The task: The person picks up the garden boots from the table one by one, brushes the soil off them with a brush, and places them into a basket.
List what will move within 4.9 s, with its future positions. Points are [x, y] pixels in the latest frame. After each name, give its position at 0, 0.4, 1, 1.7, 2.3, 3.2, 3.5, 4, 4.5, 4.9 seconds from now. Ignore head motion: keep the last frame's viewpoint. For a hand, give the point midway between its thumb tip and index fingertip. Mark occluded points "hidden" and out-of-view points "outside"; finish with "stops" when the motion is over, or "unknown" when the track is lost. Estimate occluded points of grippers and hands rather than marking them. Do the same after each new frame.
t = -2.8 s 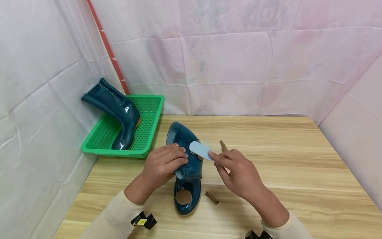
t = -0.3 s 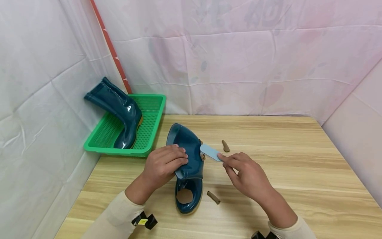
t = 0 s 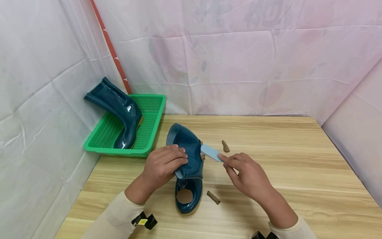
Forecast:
light blue scrub brush: [213, 153] [215, 154] [218, 150] [212, 149] [215, 150] [219, 144] [212, 146] [213, 149] [214, 152] [217, 152]
right hand: [227, 162] [228, 163] [231, 159] [224, 158] [227, 159] [230, 154] [224, 157] [225, 159] [225, 161] [228, 160]

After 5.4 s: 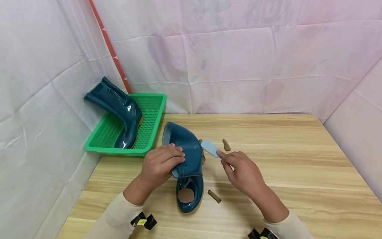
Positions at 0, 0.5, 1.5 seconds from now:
dark teal rubber garden boot: [186, 167] [185, 164] [182, 158]
light blue scrub brush: [213, 149] [219, 152] [225, 153]
right hand: [224, 158] [230, 160] [236, 161]

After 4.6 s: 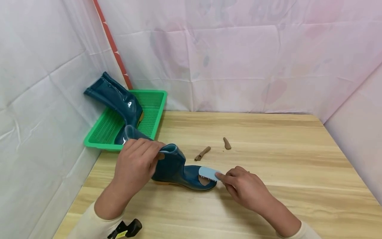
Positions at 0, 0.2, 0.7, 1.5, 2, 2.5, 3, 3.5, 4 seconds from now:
right hand: [224, 181] [221, 179] [216, 181] [225, 181] [222, 180] [219, 181] [223, 181] [227, 182] [218, 178]

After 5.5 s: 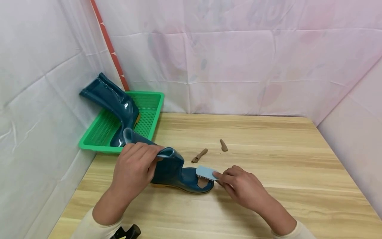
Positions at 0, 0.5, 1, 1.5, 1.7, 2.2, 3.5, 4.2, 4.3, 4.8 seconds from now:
light blue scrub brush: [209, 173] [199, 176] [206, 177] [211, 177] [211, 176] [201, 176] [206, 174] [204, 177] [205, 177] [211, 177]
right hand: [221, 181] [213, 182] [219, 183] [223, 183] [224, 183] [215, 182] [219, 182] [217, 183] [218, 183] [224, 184]

